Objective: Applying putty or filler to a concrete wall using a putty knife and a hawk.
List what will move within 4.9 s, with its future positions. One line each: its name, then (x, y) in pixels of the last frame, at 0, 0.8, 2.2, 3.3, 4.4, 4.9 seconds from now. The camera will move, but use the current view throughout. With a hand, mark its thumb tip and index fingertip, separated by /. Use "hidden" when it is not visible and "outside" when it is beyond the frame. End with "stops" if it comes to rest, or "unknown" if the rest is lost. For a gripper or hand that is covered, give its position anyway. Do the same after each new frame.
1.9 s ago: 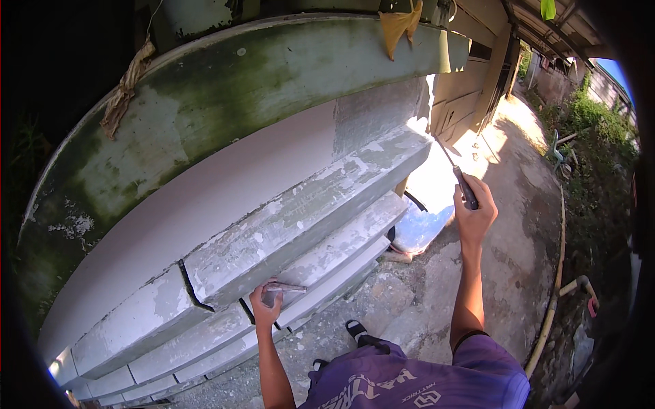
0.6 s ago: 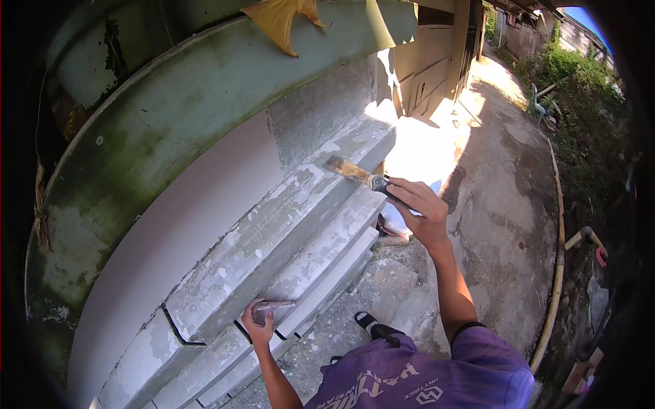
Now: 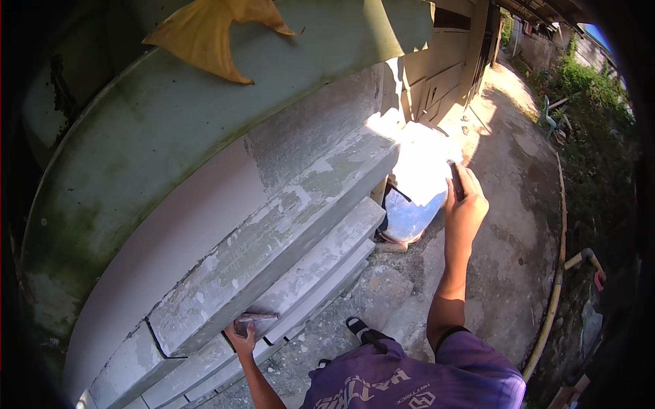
rusty putty knife with black and yellow handle: (452, 167) (435, 177) (369, 208) (349, 122) (354, 142) (272, 203)
flat putty-smeared scraper: (258, 318) (261, 330) (281, 371) (298, 340) (289, 358) (283, 364)
left hand: (249, 323)/(236, 315) (257, 337)/(243, 329) (282, 382)/(274, 371) (302, 353)/(290, 344) (292, 370)/(281, 361) (286, 376)/(275, 366)
right hand: (443, 186)/(453, 172) (444, 196)/(453, 183) (385, 236)/(388, 210) (354, 138)/(358, 114) (356, 156)/(365, 134) (298, 197)/(304, 174)

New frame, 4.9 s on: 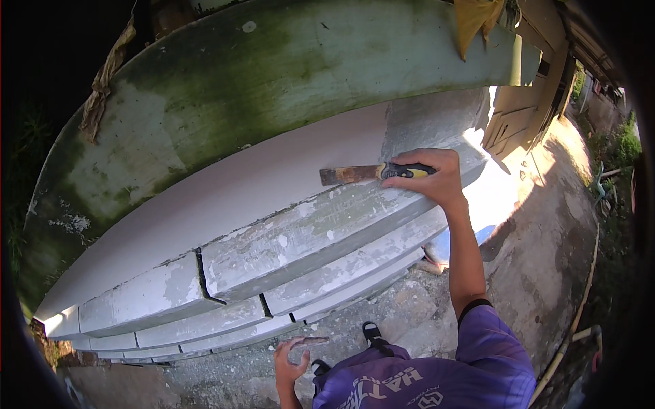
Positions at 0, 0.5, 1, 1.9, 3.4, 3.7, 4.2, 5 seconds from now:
rusty putty knife with black and yellow handle: (378, 173) (439, 148) (461, 147) (475, 145) (434, 145) (436, 145) (437, 144) (449, 116)
flat putty-smeared scraper: (309, 340) (302, 346) (316, 337) (320, 337) (311, 349) (316, 343) (324, 334) (332, 327)
left hand: (307, 354)/(300, 341) (300, 359)/(292, 346) (314, 349)/(308, 336) (320, 349)/(312, 338) (310, 358)/(304, 347) (314, 353)/(308, 342) (322, 345)/(315, 333) (330, 338)/(323, 326)
right hand: (404, 174)/(415, 155) (450, 160)/(464, 144) (464, 158)/(478, 143) (467, 156)/(484, 143) (444, 157)/(462, 144) (443, 153)/(460, 142) (445, 154)/(462, 142) (453, 128)/(473, 119)

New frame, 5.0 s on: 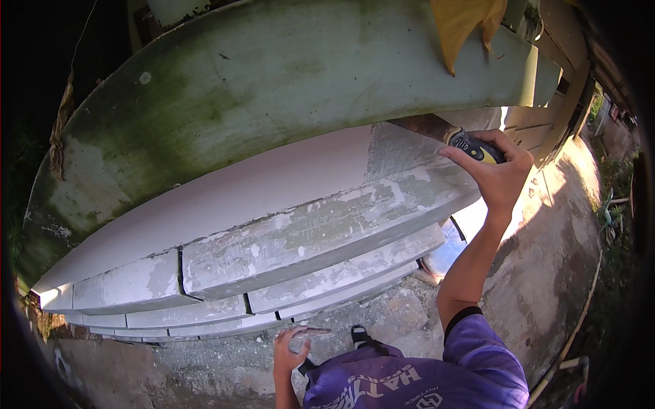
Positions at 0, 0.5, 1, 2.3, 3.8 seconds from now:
rusty putty knife with black and yellow handle: (448, 134) (462, 146) (486, 150) (296, 351) (286, 338)
flat putty-smeared scraper: (311, 331) (321, 333) (310, 345) hidden (308, 322)
left hand: (308, 342)/(302, 330) (317, 342)/(312, 331) (306, 355)/(301, 343) (298, 365)/(307, 361) (303, 347)/(305, 350)
right hand: (451, 148)/(476, 139) (457, 159)/(477, 152) (466, 165)/(484, 152) (296, 373)/(306, 361) (476, 249)/(483, 238)

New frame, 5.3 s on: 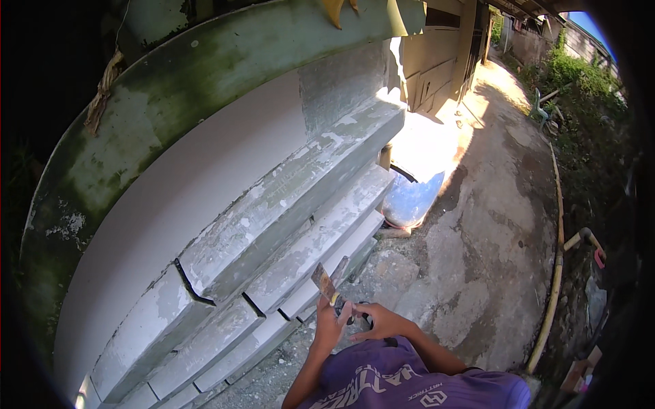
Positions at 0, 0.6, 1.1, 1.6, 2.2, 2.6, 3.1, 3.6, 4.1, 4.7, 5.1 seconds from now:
rusty putty knife with black and yellow handle: (334, 297) (367, 254) (390, 121) (392, 102) (388, 99) (389, 97) (373, 99) (387, 219) (427, 281) (455, 244) (473, 238)
flat putty-smeared scraper: (339, 272) (335, 256) (300, 284) (294, 289) (299, 290) (297, 296) (293, 314) (273, 325) (231, 335) (289, 297) (294, 286)
left hand: (344, 305)/(343, 306) (363, 284)/(357, 273) (319, 307)/(316, 301) (313, 306)/(311, 303) (317, 307)/(317, 305) (313, 313)/(314, 312) (308, 332)/(307, 331) (301, 346)/(295, 342) (286, 342)/(262, 335) (335, 320)/(295, 301) (331, 294)/(302, 273)
right hand: (354, 335)/(347, 315) (375, 283)/(370, 273) (413, 107)/(405, 117) (406, 85)/(406, 99) (410, 83)/(416, 98) (423, 82)/(426, 98) (407, 91)/(404, 111) (398, 232)/(382, 239) (427, 294)/(418, 299) (458, 258)/(451, 263) (477, 248)/(472, 255)

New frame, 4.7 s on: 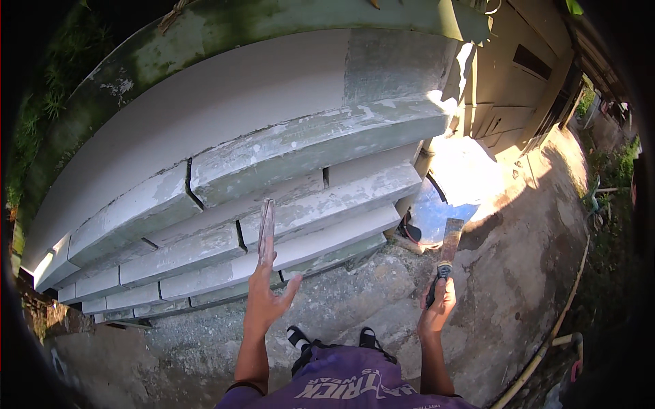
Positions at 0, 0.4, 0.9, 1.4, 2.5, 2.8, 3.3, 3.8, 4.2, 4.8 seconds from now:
rusty putty knife with black and yellow handle: (445, 265) (468, 271) (459, 271) (447, 285) (434, 263) (405, 260) (391, 267) (385, 235) (391, 114) (375, 84)
flat putty-smeared scraper: (266, 231) (273, 222) (267, 207) (259, 197) (317, 324) (307, 340) (279, 317) (244, 290) (270, 270) (273, 260)
left hand: (296, 274)/(269, 237) (304, 248)/(285, 212) (292, 230)/(282, 186) (274, 222)/(260, 174) (335, 333)/(317, 309) (330, 349)/(305, 330) (301, 331)/(277, 308) (265, 305)/(248, 280) (290, 287)/(271, 263) (293, 273)/(272, 252)
right hand: (442, 280)/(434, 282) (467, 283)/(460, 287) (456, 284)/(448, 287) (444, 297)/(435, 299) (435, 275)/(431, 282) (410, 271)/(407, 279) (386, 285)/(390, 281) (378, 248)/(391, 225) (385, 137)/(392, 111) (375, 104)/(376, 80)

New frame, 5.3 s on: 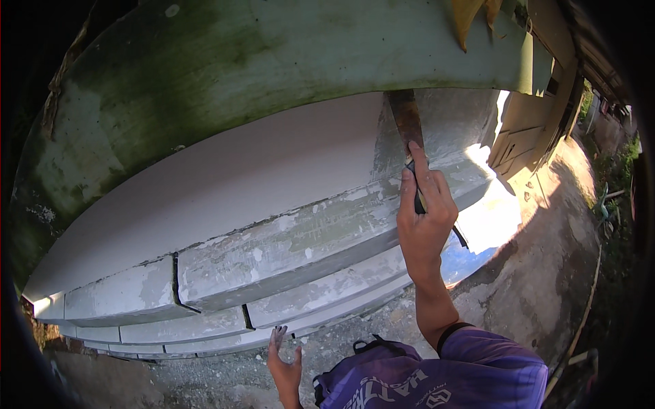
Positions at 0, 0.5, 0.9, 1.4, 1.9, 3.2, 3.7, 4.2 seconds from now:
rusty putty knife with black and yellow handle: (412, 151) (412, 149) (411, 147) (418, 139) (416, 133) (416, 134) (416, 128) (413, 160)
flat putty-smeared scraper: (278, 336) (276, 335) (275, 334) (273, 337) (272, 347) hidden hidden (257, 360)
left hand: (300, 351)/(275, 330) (296, 350)/(272, 329) (295, 350)/(271, 329) (293, 352)/(269, 330) (291, 363)/(269, 339) unknown
right hand: (407, 178)/(413, 146) (405, 176)/(413, 145) (404, 174)/(412, 143) (412, 156)/(419, 128) (413, 158)/(420, 131) (410, 158)/(419, 130) (407, 152)/(416, 125) (408, 186)/(416, 160)

